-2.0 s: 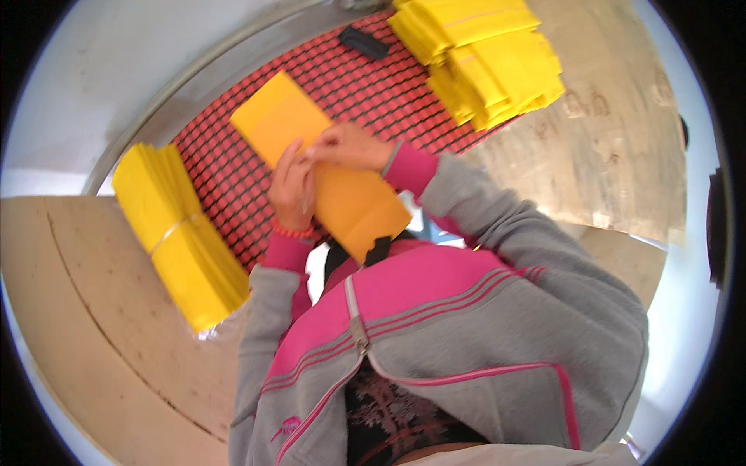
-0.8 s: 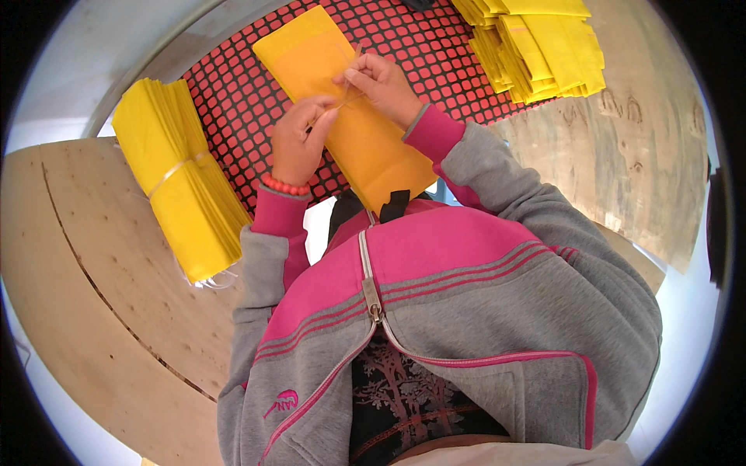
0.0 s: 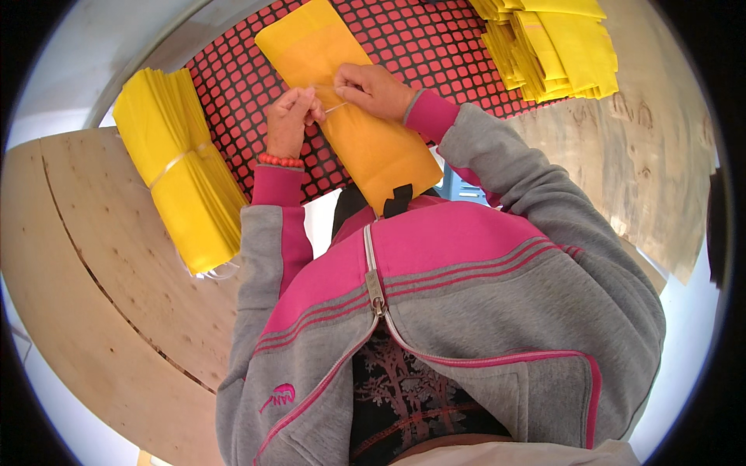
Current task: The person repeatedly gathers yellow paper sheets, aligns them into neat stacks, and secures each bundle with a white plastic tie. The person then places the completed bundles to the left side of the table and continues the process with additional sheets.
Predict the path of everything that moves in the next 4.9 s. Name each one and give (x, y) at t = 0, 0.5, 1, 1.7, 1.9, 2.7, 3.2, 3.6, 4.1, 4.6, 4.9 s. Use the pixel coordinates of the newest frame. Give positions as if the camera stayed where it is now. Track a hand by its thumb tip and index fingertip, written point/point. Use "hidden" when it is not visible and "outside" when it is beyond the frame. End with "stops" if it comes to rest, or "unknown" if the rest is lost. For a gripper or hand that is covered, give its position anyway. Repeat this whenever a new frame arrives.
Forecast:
white plastic tie: (333, 107) (341, 100) (349, 93) (355, 97) (360, 97) (359, 96) (349, 97) (351, 93) (349, 102) stops
left hand: (309, 88)/(314, 108) (345, 66)/(336, 72) (343, 95)/(343, 91) (341, 90)/(345, 91) (342, 90)/(346, 91) (340, 89)/(343, 92) (348, 97)/(348, 90) (347, 97)/(346, 96) stops
right hand: (340, 92)/(345, 90) (332, 101)/(339, 95) (346, 78)/(352, 85) (369, 91)/(377, 87) (379, 104)/(387, 96) (360, 78)/(370, 88) (344, 85)/(359, 85) (350, 79)/(348, 79) (359, 108)/(360, 101) (346, 90)/(346, 88) (352, 88)/(349, 84)

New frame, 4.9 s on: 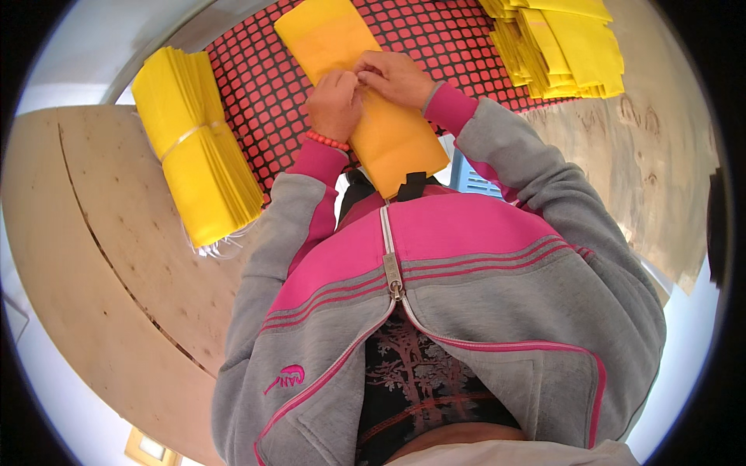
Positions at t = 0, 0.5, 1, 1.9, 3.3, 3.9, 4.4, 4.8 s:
bundle of yellow paper sheets: (361, 93) (362, 94) (361, 94) (361, 96) (371, 52) (347, 76) (334, 82) (330, 78)
white plastic tie: (356, 87) (354, 86) (352, 89) (353, 86) (362, 31) (343, 69) (330, 78) (327, 78)
left hand: (355, 85)/(352, 85) (352, 81)/(346, 85) (351, 82)/(346, 82) (348, 92)/(344, 95) (342, 67)/(354, 53) (322, 123)/(339, 125) (318, 135)/(302, 128) (386, 141)/(376, 98)
right hand: (363, 75)/(361, 72) (358, 80)/(351, 76) (360, 76)/(355, 73) (361, 77)/(358, 71) (378, 68)/(385, 37) (388, 66)/(394, 67) (371, 108)/(383, 108) (366, 60)/(352, 43)

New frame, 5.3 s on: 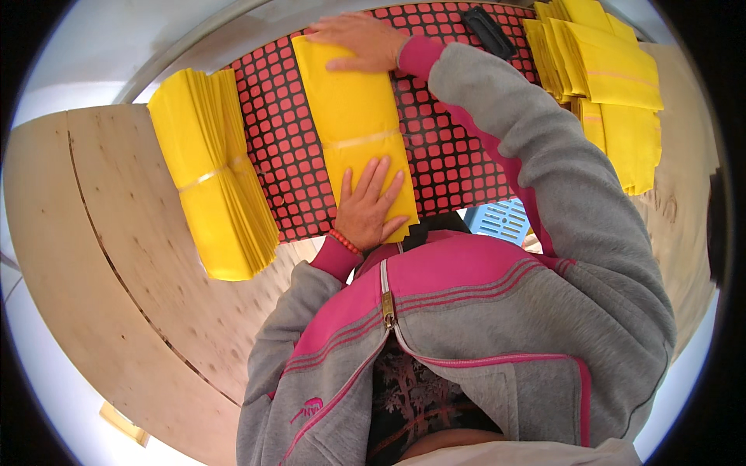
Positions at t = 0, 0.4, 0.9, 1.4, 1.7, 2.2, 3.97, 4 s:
bundle of yellow paper sheets: (358, 137) (361, 141) (364, 146) (356, 150) (292, 183) (179, 223) (183, 212) (183, 212)
white plastic tie: (360, 140) (361, 140) (361, 134) (350, 134) (269, 152) (171, 211) stops
black stapler: (488, 33) (488, 33) (488, 33) (488, 33) (488, 33) (488, 33) (465, 56) (461, 61)
left hand: (405, 218)/(400, 174) (400, 216)/(395, 173) (324, 179)/(340, 173) (363, 207)/(367, 176) (308, 260)/(300, 208) (195, 261)/(195, 234) (302, 183)/(287, 153) (323, 164)/(311, 139)
right hand: (332, 65)/(312, 37) (392, 14)/(394, 3) (402, 154)/(402, 152) (395, 161)/(376, 161) (343, 209)/(332, 178) (204, 254)/(205, 227) (469, 70)/(482, 55) (465, 76)/(476, 58)

